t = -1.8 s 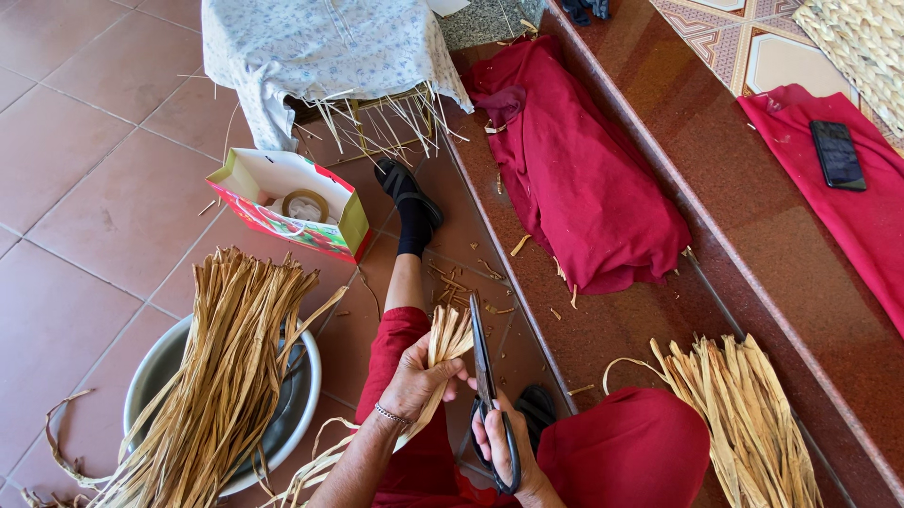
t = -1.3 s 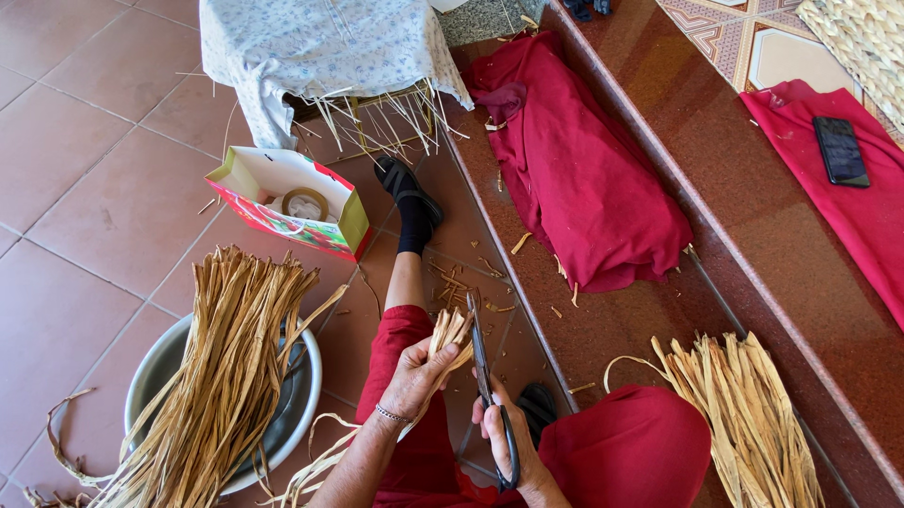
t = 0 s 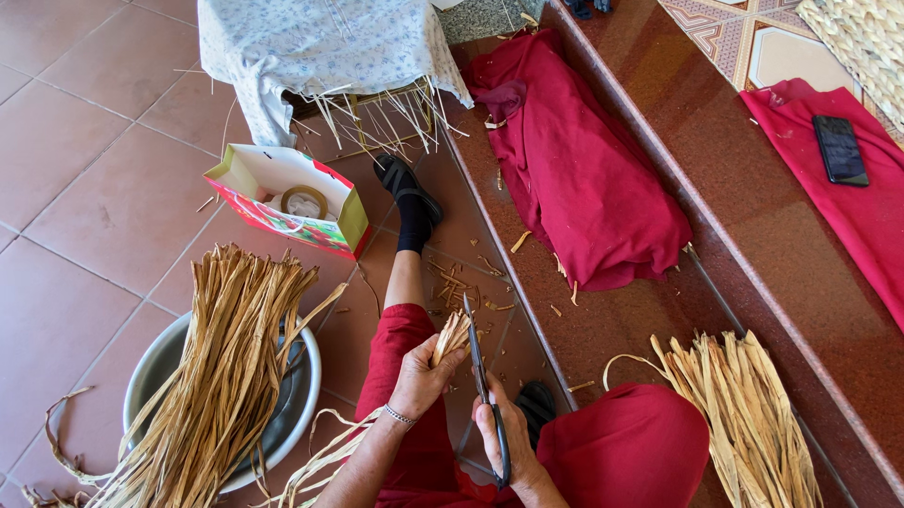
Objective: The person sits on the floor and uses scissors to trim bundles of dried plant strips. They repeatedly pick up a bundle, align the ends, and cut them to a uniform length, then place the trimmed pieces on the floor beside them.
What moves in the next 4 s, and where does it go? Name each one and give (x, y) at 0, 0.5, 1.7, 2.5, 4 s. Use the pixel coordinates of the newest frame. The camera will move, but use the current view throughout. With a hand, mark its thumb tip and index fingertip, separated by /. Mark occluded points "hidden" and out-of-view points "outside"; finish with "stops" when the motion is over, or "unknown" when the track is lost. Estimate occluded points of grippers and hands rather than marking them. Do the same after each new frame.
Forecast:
left hand: (462, 355)/(463, 344) (460, 362)/(468, 348) (457, 348)/(464, 336) (460, 355)/(451, 328) (463, 356)/(456, 337)

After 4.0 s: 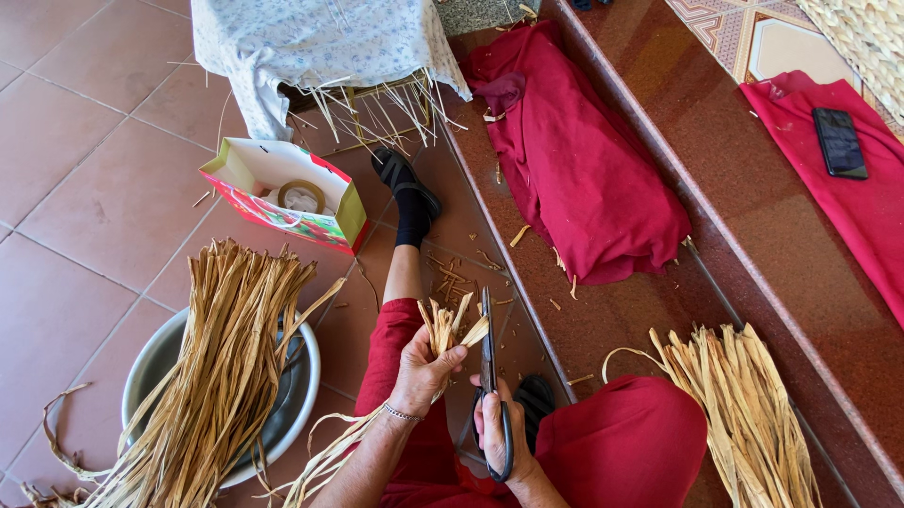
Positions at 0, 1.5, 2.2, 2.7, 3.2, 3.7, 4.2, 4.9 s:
black-handled scissors: (489, 378) (481, 383) (485, 379) (523, 366) (530, 362) (533, 355) (571, 344) (645, 364)
small bundle of dried plant strips: (442, 336) (431, 332) (436, 336) (444, 346) (387, 419) (395, 411) (409, 410) (456, 355)
left hand: (463, 350)/(455, 331) (452, 339)/(452, 335) (459, 345)/(457, 345) (468, 357)/(468, 354) (484, 373)/(491, 374) (489, 394)/(473, 329) (489, 437)/(487, 391) (313, 311)/(330, 307)
right hand: (494, 389)/(474, 379) (494, 399)/(467, 374) (502, 397)/(469, 374) (511, 376)/(506, 353) (496, 377)/(516, 346) (488, 385)/(519, 340) (530, 361)/(552, 335) (609, 367)/(625, 349)

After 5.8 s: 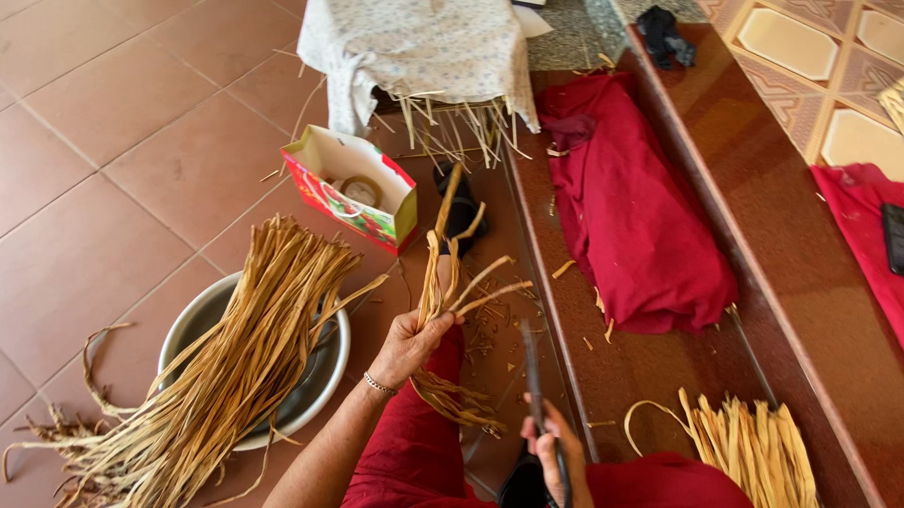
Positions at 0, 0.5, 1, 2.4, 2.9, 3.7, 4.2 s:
black-handled scissors: (538, 409) (531, 415) (536, 401) (512, 393) (540, 400) (555, 403) (560, 398)
small bundle of dried plant strips: (428, 370) (453, 345) (451, 345) (458, 374) (465, 361) (464, 373) (479, 397)
left hand: (446, 320)/(457, 327) (472, 358)/(479, 359) (464, 366)/(469, 374) (449, 382)/(465, 409) (449, 359)/(468, 369) (444, 363)/(449, 387) (460, 391)/(485, 402)
right hand: (548, 425)/(534, 388) (535, 433)/(521, 405) (559, 420)/(520, 392) (545, 400)/(486, 396) (552, 412)/(519, 391) (574, 431)/(533, 389) (587, 425)/(531, 393)

